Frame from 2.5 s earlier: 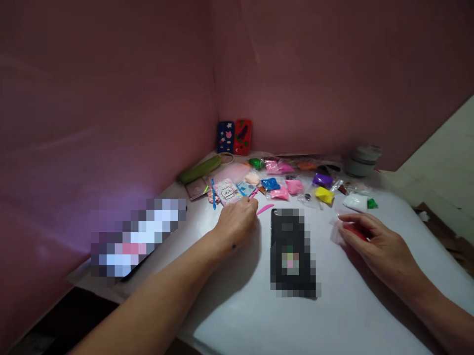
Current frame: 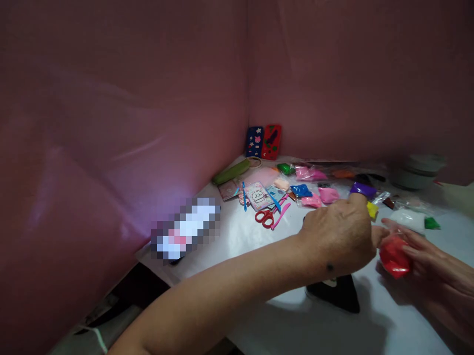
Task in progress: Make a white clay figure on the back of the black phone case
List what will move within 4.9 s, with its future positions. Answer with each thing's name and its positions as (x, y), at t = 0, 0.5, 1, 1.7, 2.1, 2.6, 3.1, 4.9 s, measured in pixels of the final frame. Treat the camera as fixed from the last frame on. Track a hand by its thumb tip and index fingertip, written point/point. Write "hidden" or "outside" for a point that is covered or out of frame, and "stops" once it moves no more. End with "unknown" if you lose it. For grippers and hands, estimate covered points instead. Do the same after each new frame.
small bag of red clay: hidden (397, 261) (402, 262) (414, 269) outside outside outside (388, 238)
left hand: (390, 231)/(363, 210) (383, 241)/(381, 256) (402, 260)/(386, 251) (410, 263)/(386, 246) (335, 195)/(331, 202) (333, 196)/(330, 203) stops

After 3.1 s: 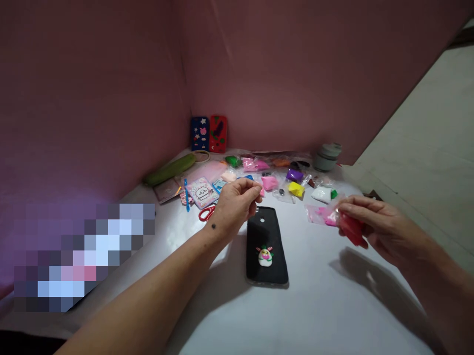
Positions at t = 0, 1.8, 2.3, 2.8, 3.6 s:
small bag of red clay: (351, 228) (303, 217) (303, 217) (303, 217) (295, 218)
left hand: (264, 188)/(262, 194) (264, 189)/(263, 196) (246, 172)/(245, 180) (239, 164)/(237, 188) (283, 218)/(273, 228)

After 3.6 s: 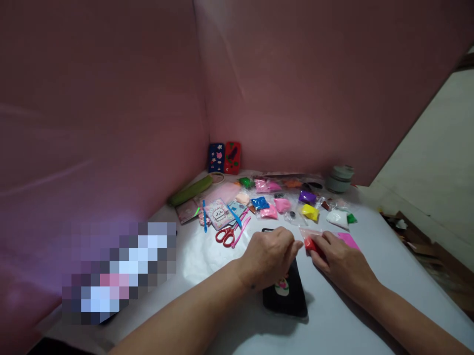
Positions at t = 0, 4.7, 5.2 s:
small bag of red clay: (310, 243) (313, 227) (313, 227)
small bag of white clay: (338, 218) (338, 218) (330, 209)
right hand: (314, 247)/(313, 246) (342, 218)/(337, 215) (329, 207)/(333, 201)

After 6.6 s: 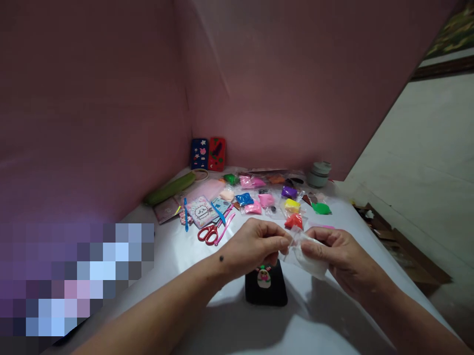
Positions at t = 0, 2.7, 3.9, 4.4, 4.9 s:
small bag of white clay: (311, 255) (314, 264) (310, 263) (311, 264) (315, 265)
left hand: (291, 244)/(290, 253) (299, 264)/(300, 263) (308, 272)/(301, 280) (306, 270)/(303, 275) (302, 270)/(303, 280)
right hand: (300, 244)/(301, 250) (310, 277)/(304, 230) (303, 274)/(296, 250) (302, 275)/(299, 261) (301, 271)/(300, 261)

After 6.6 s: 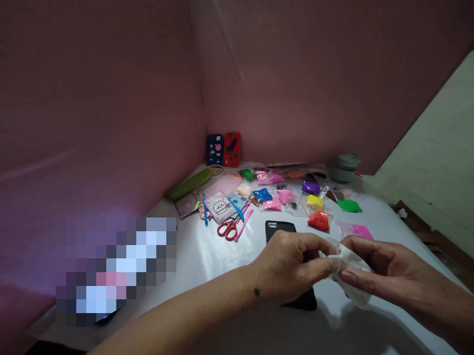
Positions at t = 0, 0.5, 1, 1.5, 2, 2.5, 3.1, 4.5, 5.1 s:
small bag of white clay: (353, 275) (356, 279) (348, 271) (350, 277) (348, 257) (344, 264) (349, 272) (348, 267) (347, 270)
left hand: (341, 265)/(343, 267) (350, 273)/(338, 276) (321, 267)/(336, 268) (331, 268)/(333, 263) (299, 207)/(302, 211) (331, 257)/(335, 251) (332, 271)/(330, 281) (325, 261)/(339, 255) (322, 262)/(325, 263)
right hand: (337, 268)/(338, 274) (341, 281)/(337, 274) (340, 273)/(333, 262) (340, 277)/(329, 265) (344, 254)/(333, 244) (337, 265)/(319, 244) (340, 271)/(322, 250) (340, 268)/(324, 247) (338, 271)/(326, 248)

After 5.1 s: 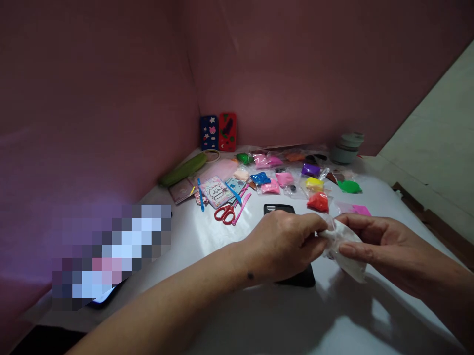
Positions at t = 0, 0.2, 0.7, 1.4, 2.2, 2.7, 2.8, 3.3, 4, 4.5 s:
small bag of white clay: (347, 248) (346, 251) (345, 248) (343, 257) (338, 252) (339, 265) (342, 262) (345, 247) (342, 255) (356, 250)
left hand: (322, 242)/(324, 243) (323, 239)/(320, 239) (321, 235)/(329, 229) (328, 247)/(330, 241) (318, 239)/(328, 239) (323, 247)/(334, 251) (327, 248)/(332, 250) (317, 218)/(320, 214) (324, 227)/(330, 230) (324, 219)/(314, 215)
right hand: (338, 250)/(326, 228) (337, 251)/(325, 231) (337, 247)/(320, 228) (334, 261)/(319, 241) unknown

